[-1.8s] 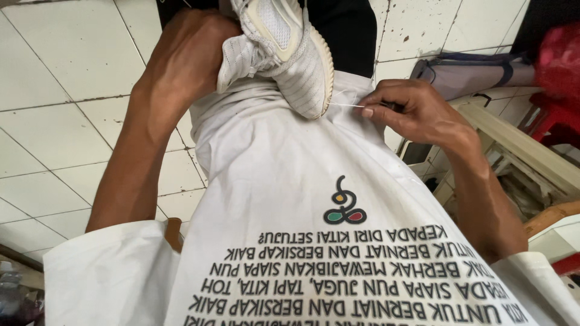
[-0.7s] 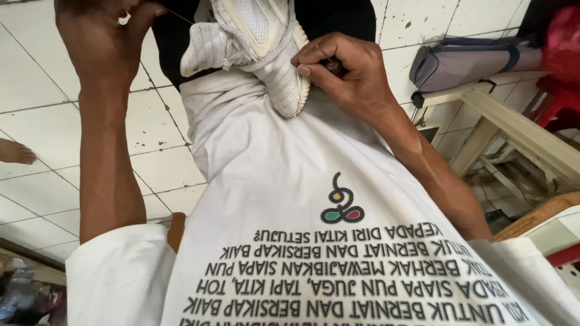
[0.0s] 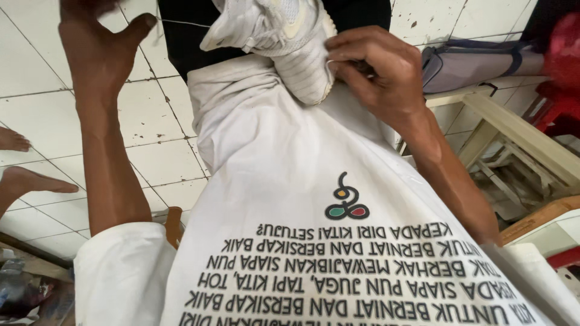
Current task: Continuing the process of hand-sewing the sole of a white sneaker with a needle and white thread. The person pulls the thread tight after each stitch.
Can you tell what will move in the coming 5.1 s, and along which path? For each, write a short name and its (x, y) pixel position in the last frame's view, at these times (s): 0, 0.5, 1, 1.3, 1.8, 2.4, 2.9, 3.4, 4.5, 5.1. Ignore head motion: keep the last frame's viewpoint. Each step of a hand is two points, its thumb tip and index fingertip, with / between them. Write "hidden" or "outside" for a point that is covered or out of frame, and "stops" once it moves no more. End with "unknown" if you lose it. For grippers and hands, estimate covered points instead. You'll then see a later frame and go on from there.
white knit sneaker: (285, 36) (284, 25) (286, 30) (283, 34) (284, 36) (280, 37) (269, 34) (276, 35) outside outside
wooden-handled stitching awl: (358, 66) (422, 54) (377, 97) (372, 98) (370, 98) (365, 98) (330, 93) (323, 95) (403, 89) (403, 89)
white sewing thread: (328, 77) (354, 48) (354, 48) (354, 48) (354, 48) (354, 48) (354, 48) (354, 48) (222, 38) (255, 11)
left hand: (149, 22)/outside (287, 46)/(260, 58) (295, 92)/(297, 53) (293, 91)/(293, 53) (297, 89)/(285, 56) (313, 51)/(303, 47) (300, 55)/(279, 43) (308, 64)/(282, 60) (207, 49)/(209, 39) outside
right hand: (332, 63)/(336, 63) (413, 58)/(412, 40) (360, 105)/(344, 85) (355, 104)/(338, 85) (355, 102)/(337, 84) (354, 100)/(340, 87) (339, 89)/(336, 93) (326, 93)/(325, 91) (296, 72)/(283, 66) (299, 87)/(287, 77)

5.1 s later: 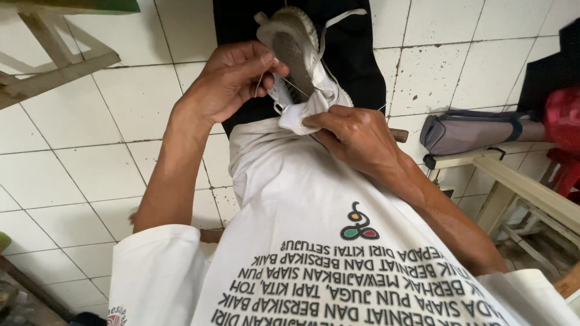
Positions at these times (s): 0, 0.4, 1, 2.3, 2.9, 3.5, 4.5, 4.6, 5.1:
white knit sneaker: (304, 72) (301, 76) (300, 97) (300, 101) (305, 92) (314, 94) (314, 94) (314, 94) (315, 90)
wooden-handled stitching awl: (397, 135) (382, 135) (363, 135) (365, 131) (362, 126) (360, 125) (369, 129) stops
white sewing thread: (288, 82) (219, 69) (369, 106) (372, 104) (372, 98) (371, 101) (377, 102) (377, 102) (355, 118)
left hand: (275, 64)/(276, 71) (302, 89)/(298, 92) (301, 128)/(300, 122) (301, 130)/(303, 121) (297, 122)/(298, 116) (305, 117)/(302, 112) (291, 102)/(289, 98) (292, 102)/(288, 99) (295, 93)/(288, 93)
right hand: (318, 134)/(308, 126) (322, 122)/(314, 102) (354, 142)/(359, 136) (353, 138)/(355, 131) (355, 129)/(356, 125) (354, 129)/(359, 124) (355, 135)/(360, 123) (355, 136)/(360, 121) (364, 131)/(356, 107)

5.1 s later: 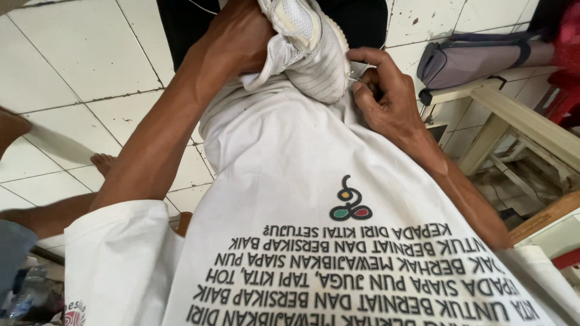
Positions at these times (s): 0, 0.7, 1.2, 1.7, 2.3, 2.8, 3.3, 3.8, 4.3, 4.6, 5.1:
white knit sneaker: (304, 41) (298, 54) (288, 48) (292, 51) (294, 49) (292, 54) (292, 54) (287, 60) (285, 56) (275, 60) (309, 60)
wooden-handled stitching awl: (372, 89) (401, 81) (435, 67) (396, 101) (426, 77) (469, 63) (394, 99) (369, 72) (350, 72) (340, 81) (410, 93)
white sewing thread: (350, 77) (364, 77) (354, 68) (356, 94) (364, 69) (361, 76) (347, 106) (338, 96) (321, 94) (309, 100) (369, 91)
left hand: (278, 46)/(270, 45) (264, 48)/(260, 52) (246, 29)/(242, 38) (249, 29)/(244, 38) (249, 25)/(244, 32) (195, 7)/(211, 20) outside/(208, 36) (222, 1)/(202, 29) outside (152, 5)/(156, 31) (242, 22)/(241, 29)
right hand: (361, 94)/(353, 63) (395, 87)/(384, 61) (406, 65)/(408, 60) (369, 110)/(367, 103) (418, 87)/(422, 77) (451, 57)/(454, 50) (368, 110)/(358, 100) (331, 84)/(336, 80) (313, 81)/(323, 81) (305, 91)/(314, 89) (382, 88)/(386, 90)

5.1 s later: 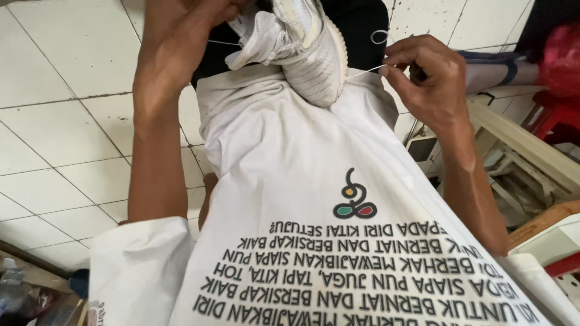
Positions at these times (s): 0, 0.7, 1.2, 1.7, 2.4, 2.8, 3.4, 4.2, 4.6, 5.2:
white knit sneaker: (301, 41) (292, 39) (287, 40) (284, 42) (280, 42) (276, 40) (257, 41) (286, 25) (259, 25) (253, 19)
wooden-handled stitching awl: (415, 72) (380, 93) (372, 94) (368, 92) (350, 93) (343, 91) (327, 89) (354, 81) (360, 99) (347, 102)
white sewing thread: (364, 72) (354, 55) stops
left hand: (226, 2)/(226, 10) (296, 60)/(300, 54) (298, 51)/(296, 44) (300, 52)/(293, 50) (306, 63)/(291, 61) (303, 66)/(288, 59) (287, 71)/(279, 71) (314, 47)/(263, 71) (225, 54)/(228, 58) (234, 70)/(222, 74)
right hand: (384, 68)/(388, 70) (364, 108)/(356, 83) (353, 103)/(340, 83) (350, 100)/(337, 82) (350, 90)/(338, 91) (339, 88)/(329, 85) (324, 84)/(320, 83) (344, 85)/(342, 82) (330, 16)/outside (334, 118)/(322, 94)

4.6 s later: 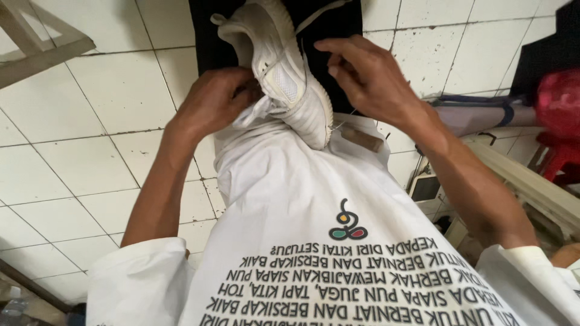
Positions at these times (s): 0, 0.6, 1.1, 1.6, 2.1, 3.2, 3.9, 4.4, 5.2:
white knit sneaker: (281, 77) (275, 73) (283, 74) (288, 71) (292, 72) (284, 91) (293, 89) (285, 97) (286, 90)
wooden-handled stitching awl: (360, 139) (348, 140) (358, 135) (364, 131) (365, 132) (364, 135) (373, 144) (373, 144) (368, 129)
white sewing thread: (343, 123) (343, 123) (232, 110) (259, 82) (257, 98) (368, 104) (370, 97) (371, 105) (372, 96)
left hand: (252, 96)/(253, 99) (256, 109)/(245, 112) (247, 117)/(242, 92) (247, 81)/(245, 85) (271, 81)/(278, 82) (307, 131)/(299, 110) (297, 131)/(306, 109) (277, 136)/(283, 114) (290, 131)/(296, 117)
right hand: (338, 74)/(319, 57) (337, 152)/(328, 132) (347, 147)/(342, 135) (352, 143)/(350, 134) (354, 145)/(350, 133) (355, 146)/(348, 137) outside unknown

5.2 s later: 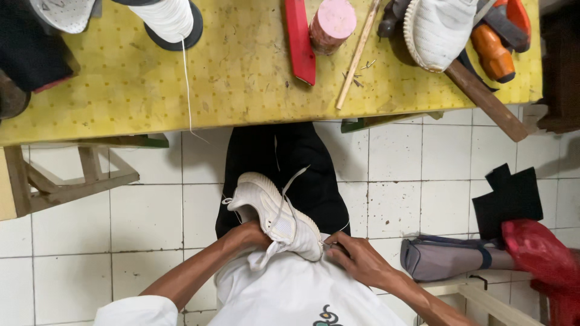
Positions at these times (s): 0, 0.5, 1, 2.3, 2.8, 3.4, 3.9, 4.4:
white knit sneaker: (276, 219) (278, 221) (280, 218) (293, 214) stops
white sewing thread: (344, 226) (343, 229) (345, 231) (230, 197) (230, 198) (324, 239) stops
left hand: (277, 253)/(283, 242) (284, 251)/(287, 241) (290, 251)/(291, 237) (286, 222)/(282, 224) (286, 226)/(290, 223) (284, 227)/(283, 226) (282, 228)/(281, 226) (286, 223)/(284, 220)
right hand: (329, 257)/(328, 254) (327, 256)/(323, 252) (329, 254)/(329, 247) (320, 244)/(333, 237) (321, 245)/(333, 243) (326, 246)/(331, 240) (321, 246)/(329, 241) (321, 244)/(326, 231)

